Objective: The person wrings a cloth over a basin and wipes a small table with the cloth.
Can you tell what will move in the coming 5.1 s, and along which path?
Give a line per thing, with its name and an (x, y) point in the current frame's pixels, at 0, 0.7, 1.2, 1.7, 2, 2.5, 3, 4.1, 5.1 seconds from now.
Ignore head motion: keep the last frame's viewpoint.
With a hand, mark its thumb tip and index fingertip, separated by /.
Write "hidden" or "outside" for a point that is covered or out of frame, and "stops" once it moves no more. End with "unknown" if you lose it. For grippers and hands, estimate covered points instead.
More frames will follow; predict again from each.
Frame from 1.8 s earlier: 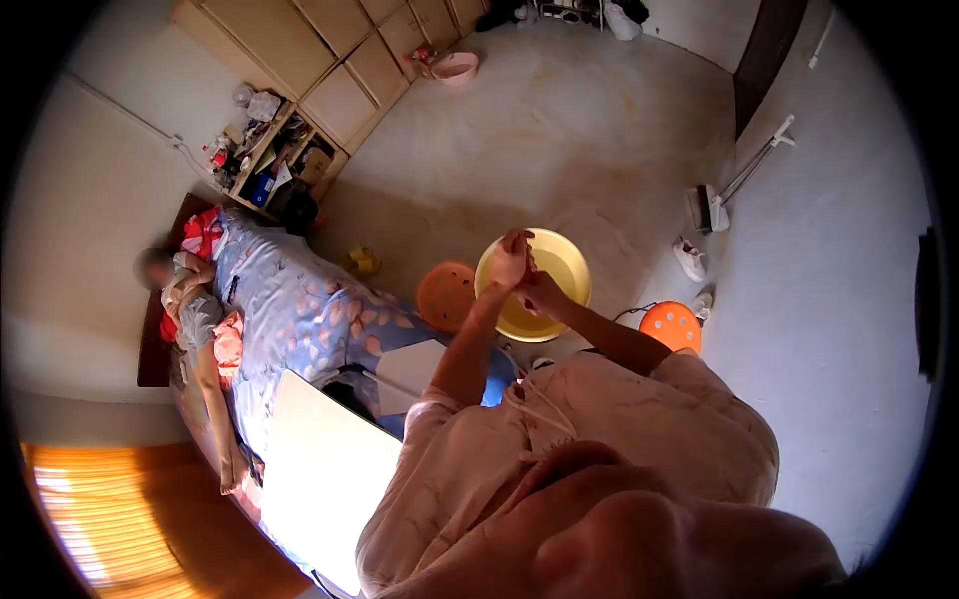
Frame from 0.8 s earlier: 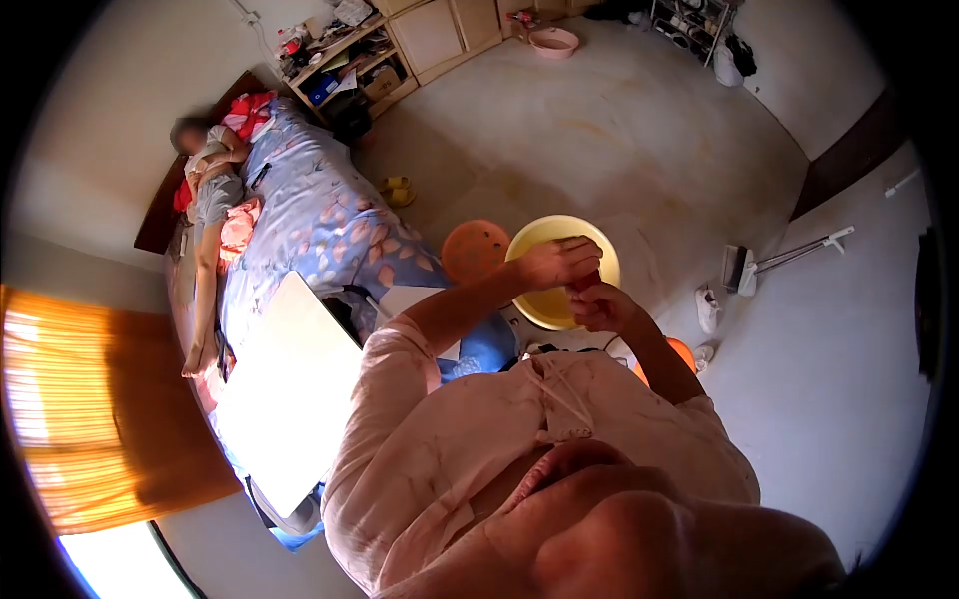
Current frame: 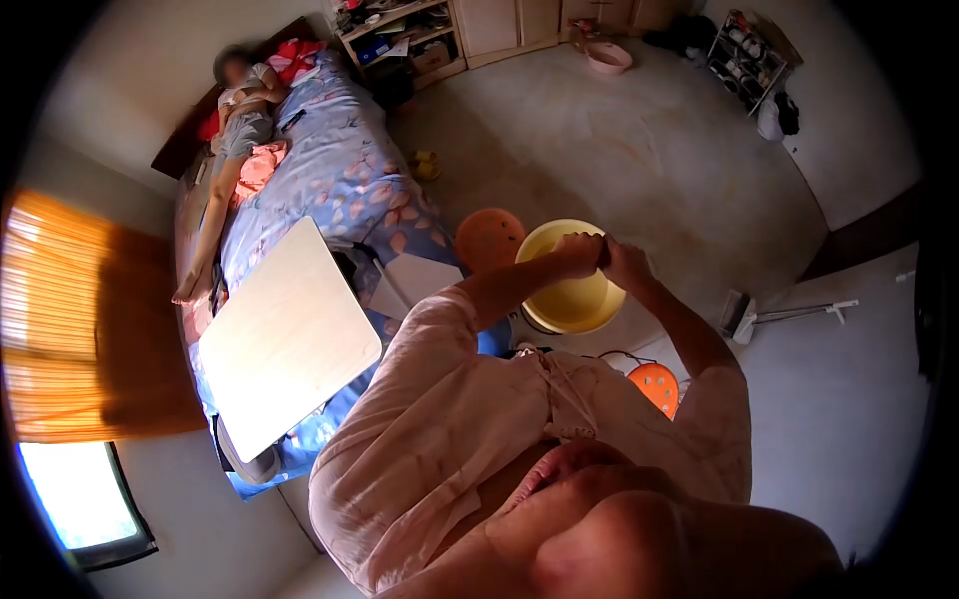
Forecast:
pink cloth: (604, 255) (617, 233) (608, 244) (630, 245) (621, 242) (624, 253) (624, 244) (617, 230) (609, 244)
left hand: (592, 256)/(590, 247) (626, 244)/(620, 244) (604, 260)/(600, 252) (611, 256)/(635, 230) (613, 251)/(639, 223) (626, 244)/(632, 236) (625, 233)/(624, 226) (627, 235)/(620, 240) (605, 247)/(602, 227)
right hand: (601, 254)/(600, 232) (619, 225)/(618, 213) (610, 249)/(602, 226) (632, 229)/(629, 239) (633, 228)/(616, 241) (622, 253)/(614, 261) (617, 253)/(616, 257) (618, 219)/(603, 200) (607, 249)/(608, 225)

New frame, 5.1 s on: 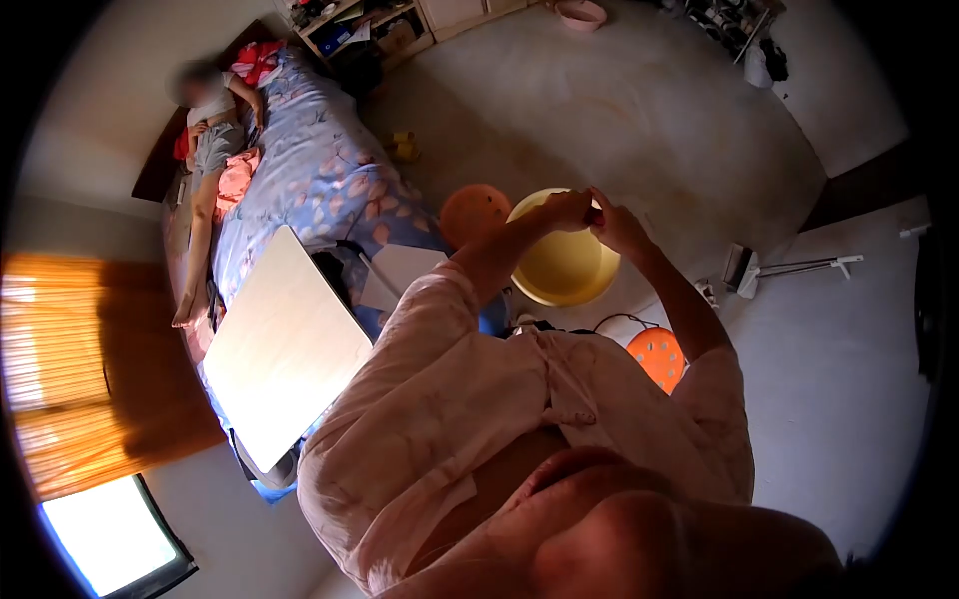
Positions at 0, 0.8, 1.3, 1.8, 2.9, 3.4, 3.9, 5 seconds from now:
pink cloth: (593, 214) (612, 228) (612, 236) (600, 228) (596, 204) (599, 208) (606, 199) (572, 237)
left hand: (589, 218)/(585, 197) (596, 232)/(620, 218) (624, 233)/(641, 216) (599, 211)/(610, 200) (604, 212)/(604, 216) (608, 215)/(605, 216) (588, 202)/(588, 189) (561, 270)/(564, 247)
right hand: (592, 221)/(591, 195) (615, 222)/(607, 232) (616, 236)/(607, 244) (592, 231)/(593, 231) (593, 192)/(581, 174) (596, 195)/(580, 179) (597, 207)/(598, 188) (573, 236)/(574, 223)

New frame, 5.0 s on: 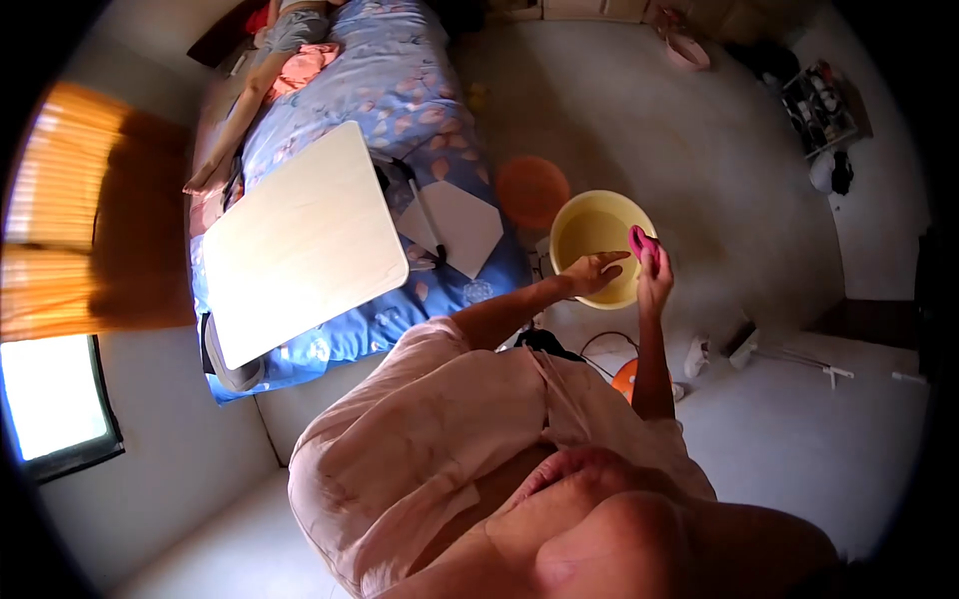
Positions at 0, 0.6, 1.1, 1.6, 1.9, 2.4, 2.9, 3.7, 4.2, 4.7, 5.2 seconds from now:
pink cloth: (643, 244) (416, 288) (340, 335) (321, 343) (293, 349) (265, 275) (266, 274) (270, 273) (252, 281) (329, 231) (236, 311)
left hand: (621, 270)/(627, 251) (400, 290)/(432, 279) (326, 334)/(353, 329) (274, 337)/(275, 336) (243, 324)/(242, 322) (265, 289)/(252, 272) (256, 282)/(248, 267) (260, 280)/(254, 263) (251, 291)/(236, 280) (321, 244)/(307, 220) (239, 323)/(222, 313)
right hand: (645, 243)/(648, 233) (416, 312)/(417, 290) (344, 326)/(336, 310) (365, 334)/(358, 323) (328, 317)/(324, 309) (288, 297)/(281, 279) (278, 281)/(276, 263) (279, 282)/(278, 265) (255, 286)/(250, 270) (344, 230)/(349, 209) (240, 309)/(234, 295)

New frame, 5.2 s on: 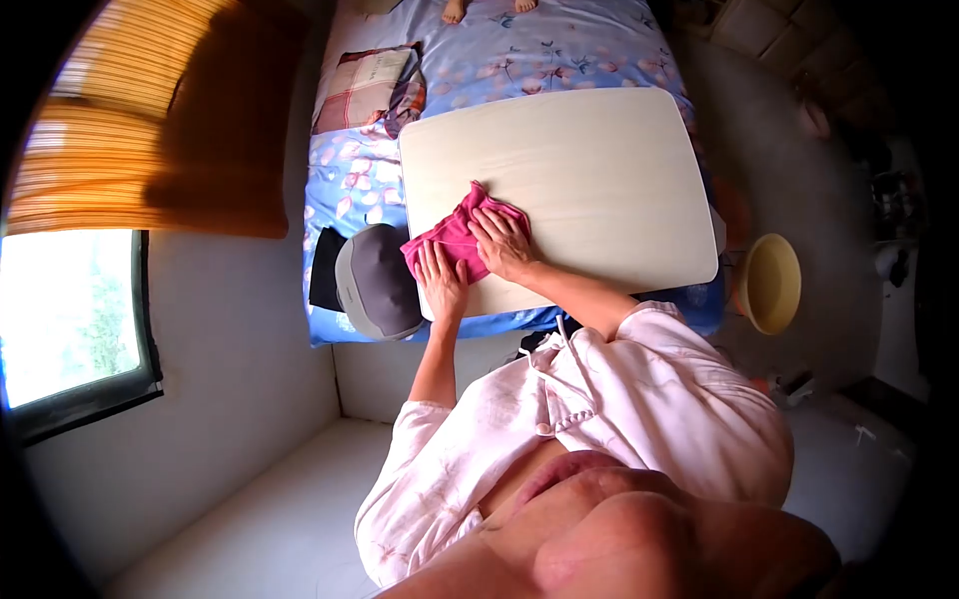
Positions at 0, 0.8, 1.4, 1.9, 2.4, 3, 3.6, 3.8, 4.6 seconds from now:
pink cloth: (465, 240) (540, 243) (581, 209) (494, 173) (604, 246) (598, 165) (490, 177) (568, 154) (571, 157)
left hand: (461, 257)/(433, 237) (536, 269)/(519, 235) (572, 231)/(560, 198) (494, 192)/(469, 166) (600, 266)/(593, 230) (593, 174)/(576, 145) (490, 191)/(465, 166) (563, 165)/(547, 137) (567, 169)/(549, 140)
right hand: (477, 238)/(471, 217) (550, 262)/(541, 235) (599, 221)/(594, 200) (505, 173)/(501, 158) (619, 269)/(613, 246) (615, 173)/(613, 152) (508, 183)/(496, 164) (588, 165)/(582, 144) (591, 161)/(587, 141)

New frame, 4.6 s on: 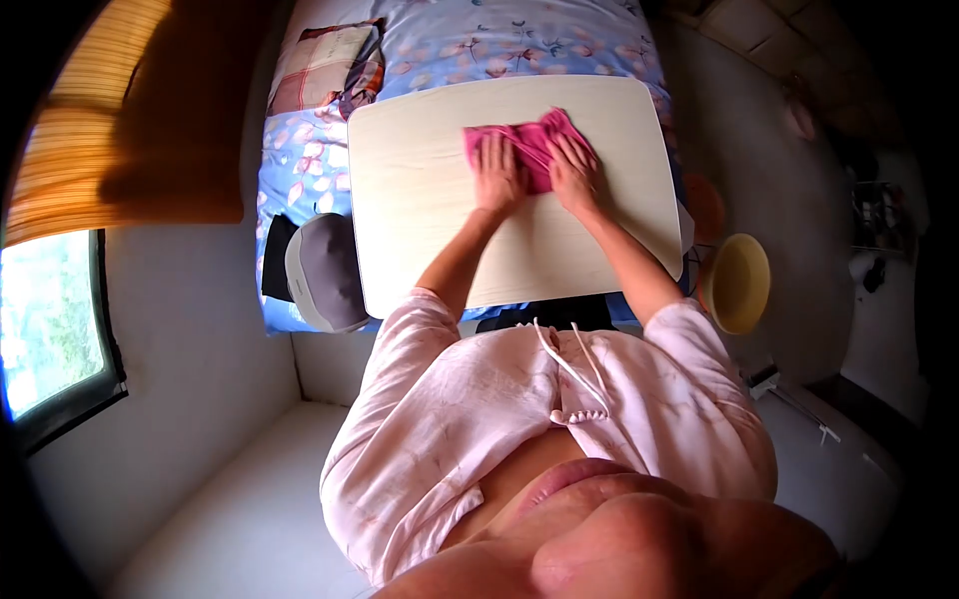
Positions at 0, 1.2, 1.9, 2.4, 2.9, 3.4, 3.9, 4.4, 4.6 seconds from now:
pink cloth: (529, 151) (550, 219) (558, 237) (557, 144) (557, 115) (597, 238) (604, 112) (609, 135) (597, 96)
left hand: (523, 164)/(505, 132) (541, 239)/(534, 203) (545, 260)/(543, 221) (546, 162)/(538, 128) (550, 129)/(536, 94) (578, 262)/(581, 221) (594, 141)/(588, 110) (602, 142)/(592, 106) (593, 109)/(581, 77)
right hand: (551, 157)/(548, 135) (567, 239)/(568, 211) (580, 262)/(577, 238) (578, 161)/(580, 138) (575, 120)/(576, 102) (616, 263)/(619, 242) (626, 136)/(629, 118) (623, 124)/(624, 106) (615, 102)/(619, 85)

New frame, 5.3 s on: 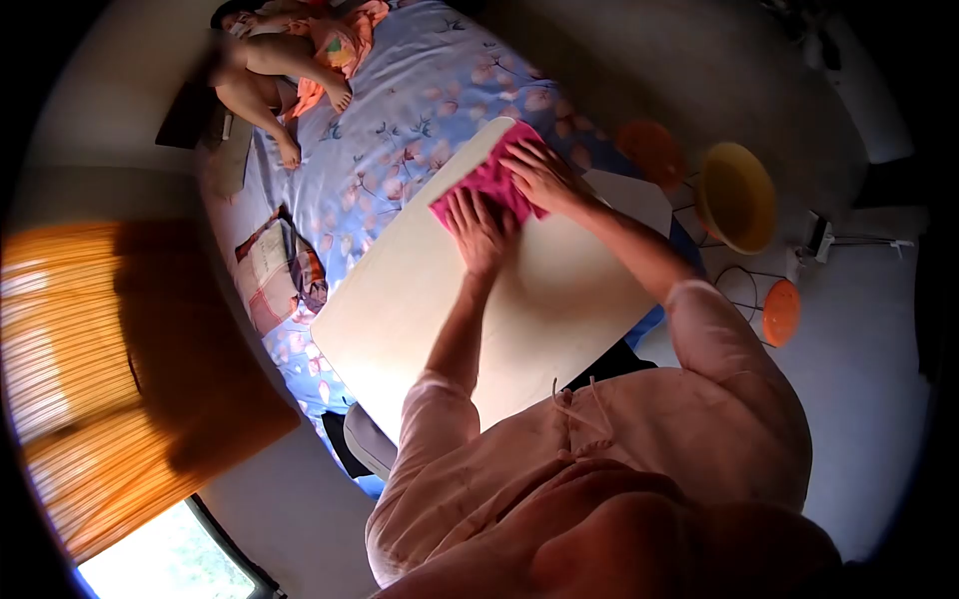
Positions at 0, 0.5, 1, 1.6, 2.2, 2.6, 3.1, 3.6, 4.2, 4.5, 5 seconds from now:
pink cloth: (496, 183) (598, 280) (498, 176) (605, 304) (497, 316) (433, 316) (465, 414) (416, 379) (374, 352) (422, 409) (361, 332)
left hand: (499, 199)/(463, 175) (603, 322)/(590, 285) (498, 191)/(461, 166) (607, 342)/(596, 309) (514, 362)/(490, 335) (442, 327)/(409, 317) (481, 422)/(445, 414) (426, 387)/(396, 379) (376, 355)/(349, 351) (435, 413)/(402, 408) (367, 337)/(340, 329)
right hand: (506, 161)/(496, 146) (633, 294)/(624, 269) (514, 167)/(503, 149) (628, 314)/(621, 290) (539, 341)/(523, 326) (452, 309)/(436, 293) (494, 412)/(469, 410) (445, 376)/(424, 373) (396, 350)/(378, 341) (447, 404)/(427, 400) (383, 332)/(367, 321)

